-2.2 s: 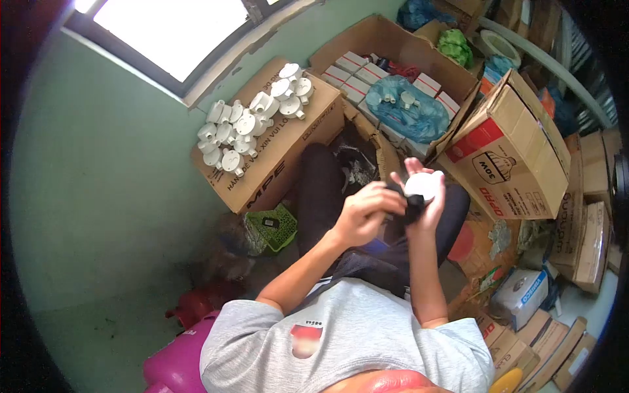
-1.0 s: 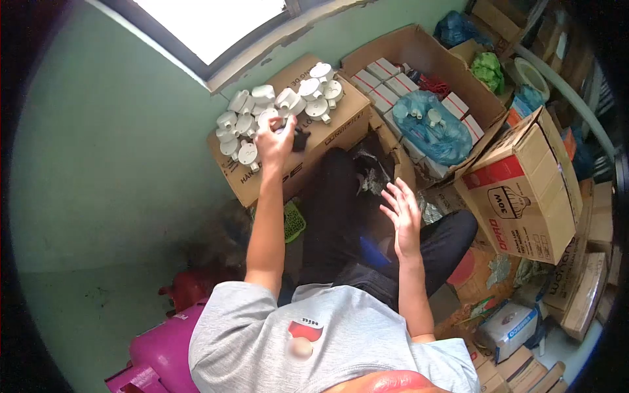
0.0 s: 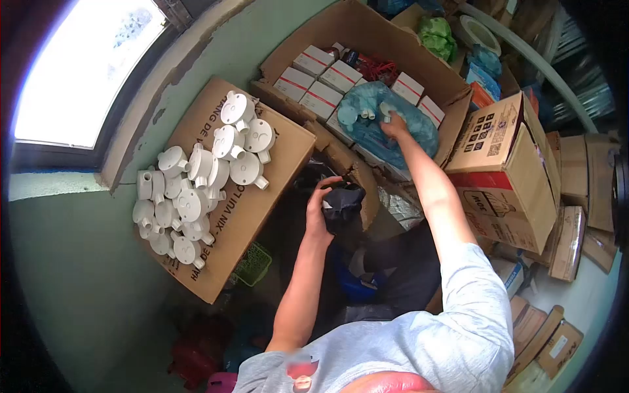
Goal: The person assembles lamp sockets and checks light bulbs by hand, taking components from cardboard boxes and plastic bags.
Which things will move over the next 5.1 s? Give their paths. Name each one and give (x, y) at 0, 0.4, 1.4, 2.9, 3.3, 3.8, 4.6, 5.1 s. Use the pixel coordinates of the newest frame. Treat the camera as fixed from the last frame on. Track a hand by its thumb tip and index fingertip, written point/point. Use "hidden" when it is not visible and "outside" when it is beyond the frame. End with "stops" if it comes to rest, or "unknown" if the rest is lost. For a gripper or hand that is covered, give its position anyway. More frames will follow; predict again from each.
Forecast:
black cloth: (343, 204) (340, 200) (410, 294) (428, 303) (414, 305) (431, 316) (423, 293) (360, 304)
round white plastic fitting: (387, 112) (393, 128) hidden (457, 276) (445, 280) (443, 255) (414, 237) (380, 267)
left hand: (328, 189)/(339, 177) (317, 182)/(337, 174) (413, 284)/(429, 266) (420, 309)/(436, 283) (406, 308)/(418, 289) (407, 326)/(435, 315) (398, 308)/(428, 290) (379, 303)/(377, 276)
right hand: (381, 121)/(390, 109) (389, 129)/(393, 132) (405, 304)/(403, 302) (472, 288)/(466, 258) (460, 294)/(450, 260) (478, 265)/(464, 236) (432, 253)/(417, 240) (406, 283)/(393, 249)

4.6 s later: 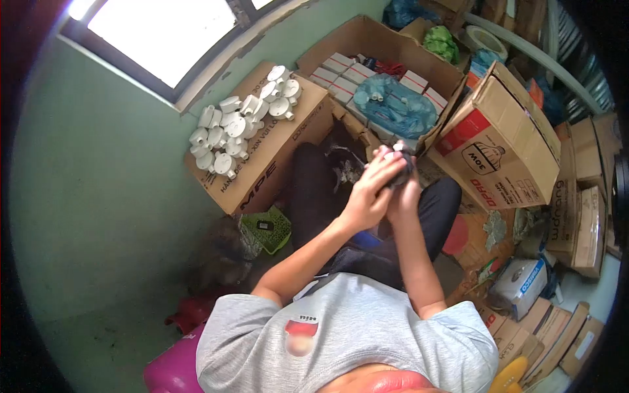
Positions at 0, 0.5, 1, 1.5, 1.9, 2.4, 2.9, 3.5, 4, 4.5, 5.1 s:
black cloth: (399, 171) (349, 188) (240, 106) (249, 109) (259, 96) (353, 156) (350, 153) (350, 157) (409, 153) (442, 185) (430, 177)
round white plastic fitting: (398, 150) (367, 166) (233, 87) (254, 88) stops
round white plastic fitting: hidden hidden hidden hidden hidden hidden (384, 95) (385, 98) (407, 179) (433, 168) (413, 196)
left hand: (381, 191)/(401, 164) (365, 190)/(360, 159) (237, 96)/(229, 88) (260, 91)/(250, 86) (265, 80)/(257, 78) (362, 150)/(364, 150) (358, 148)/(361, 148) (340, 138)/(346, 137) (401, 169)/(407, 153) (427, 195)/(444, 187) (414, 185)/(432, 180)
right hand: (412, 158)/(396, 145) (385, 166)/(377, 150) (373, 187)/(368, 176) (374, 184)/(370, 171) (375, 173)/(369, 164) (377, 104)/(383, 101) (383, 95)/(388, 94) (400, 103)/(400, 94) (420, 157)/(414, 152) (445, 158)/(429, 144) (431, 172)/(420, 159)

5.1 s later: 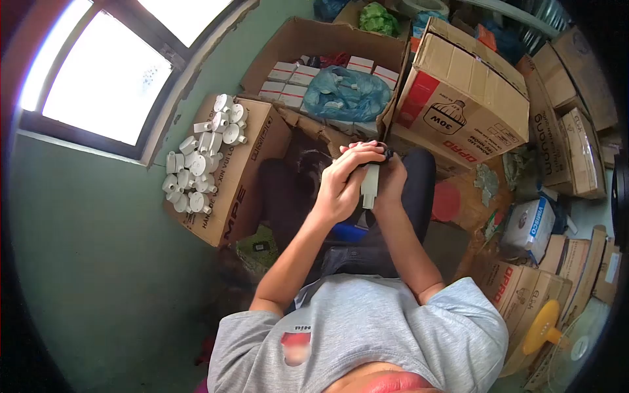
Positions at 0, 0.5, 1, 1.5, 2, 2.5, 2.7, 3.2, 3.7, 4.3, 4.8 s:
black cloth: (377, 157) (363, 184) (350, 153) (375, 158) (354, 158) (354, 142) (352, 144) (304, 158) (355, 187) (354, 168) (346, 187)
round white plastic fitting: (371, 180) (377, 164) (379, 179) (370, 159) (381, 180) (373, 162) (367, 163) (363, 181) (394, 147) (401, 154) (392, 151)
left hand: (363, 170)/(381, 159) (384, 222)/(392, 222) (332, 151)/(337, 131) (378, 187)/(382, 156) (358, 174)/(347, 150) (360, 162)/(348, 137) (354, 166)/(346, 143) (301, 161)/(300, 148) (342, 195)/(352, 178) (333, 182)/(340, 162) (336, 193)/(343, 175)
right hand: (384, 150)/(368, 142) (379, 141)/(366, 146) (385, 151)/(371, 126) (390, 141)/(366, 117) (372, 139)/(365, 120) (366, 138)/(356, 127) (370, 138)/(363, 128) (355, 152)/(348, 128) (402, 124)/(387, 109) (415, 136)/(401, 123) (397, 137)/(388, 125)

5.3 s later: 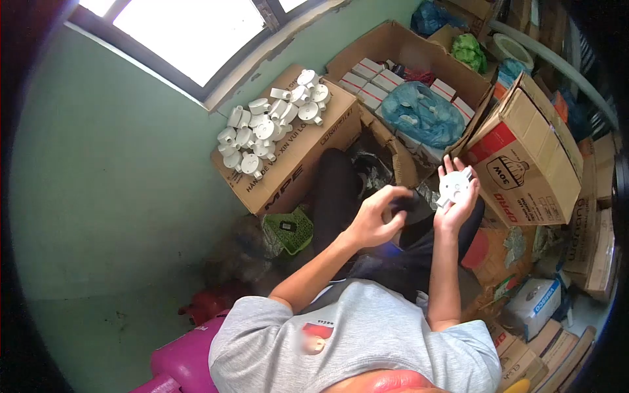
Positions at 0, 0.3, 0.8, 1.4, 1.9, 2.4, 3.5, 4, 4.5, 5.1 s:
black cloth: (410, 207) (392, 209) (275, 116) (437, 191) (446, 191) (437, 188) (431, 172) (391, 178) (412, 182) (410, 159)
round white plastic fitting: (454, 187) (407, 184) (258, 98) stops
round white plastic fitting: hidden hidden hidden hidden (414, 124) (399, 114) (406, 158) (398, 142) (406, 154) (402, 185)
left hand: (403, 215)/(409, 191) (404, 207)/(411, 188) (268, 96)/(252, 91) (404, 125)/(405, 120) (412, 132)/(409, 118) (406, 122)/(400, 111) (402, 148)/(405, 134) (396, 136)/(401, 111) (403, 156)/(408, 126) (400, 173)/(408, 157)
right hand: (477, 181)/(470, 166) (435, 174)/(421, 159) (418, 180)/(411, 172) (450, 187)/(429, 175) (454, 187)/(452, 187) (444, 184)/(448, 189) (432, 180)/(435, 170) (400, 185)/(401, 153) (417, 177)/(415, 152) (421, 162)/(426, 140)

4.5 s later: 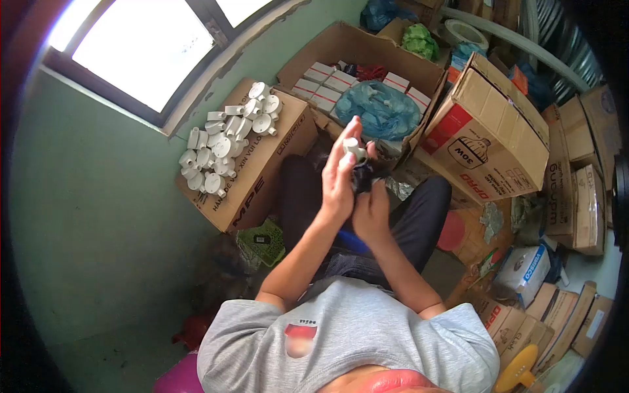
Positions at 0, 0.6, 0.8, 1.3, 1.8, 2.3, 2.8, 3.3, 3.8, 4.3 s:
black cloth: (366, 177) (360, 155) (346, 158) (352, 169) (329, 181) (404, 188) (411, 186) (369, 164) (333, 153) (335, 156)
round white plastic fitting: (355, 151) (358, 182) (344, 176) (327, 152) (327, 156) (267, 136) (229, 88) (245, 95) stops
left hand: (350, 153)/(354, 124) (354, 171)/(360, 154) (338, 166)/(343, 150) (310, 139)/(308, 126) (298, 145)/(332, 139) (273, 132)/(264, 119) (236, 81)/(232, 83) (321, 133)/(318, 113) (339, 151)/(337, 149) (342, 153)/(335, 150)
right hand: (371, 172)/(365, 147) (372, 156)/(375, 134) (355, 161)/(361, 139) (356, 181)/(358, 173) (340, 206)/(339, 186) (408, 192)/(409, 181) (415, 190)/(415, 180) (379, 160)/(375, 153) (377, 109)/(379, 106) (368, 104)/(373, 102)

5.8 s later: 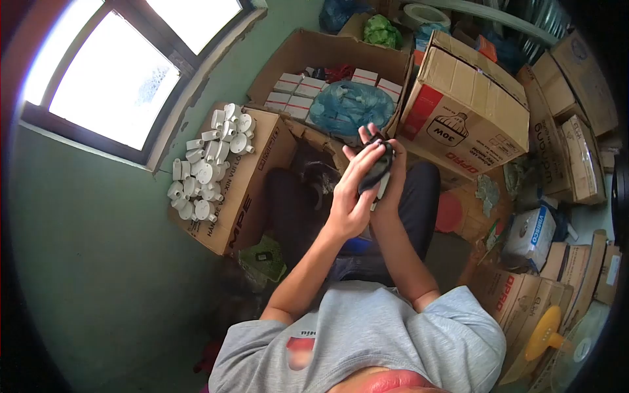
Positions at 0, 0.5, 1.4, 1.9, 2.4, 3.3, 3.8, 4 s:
black cloth: (376, 165) (381, 168) (370, 178) (375, 182) (383, 198) (379, 183) (377, 174) (373, 180)
round white plastic fitting: (382, 183) (384, 173) (387, 157) (388, 153) (389, 163) (388, 155) (388, 152) (383, 162)
left hand: (375, 185)/(381, 148) (382, 197)/(397, 161) (366, 198)/(378, 168) (364, 212)/(386, 187) (355, 221)/(373, 216) (370, 209)/(391, 190) (373, 203)/(392, 184) (369, 211)/(379, 204)
right hand: (392, 154)/(386, 139) (405, 151)/(368, 137) (408, 153)/(388, 135) (406, 141)/(391, 126) (408, 147)/(388, 136) (404, 145)/(381, 135) (395, 154)/(372, 145) (400, 155)/(365, 157)

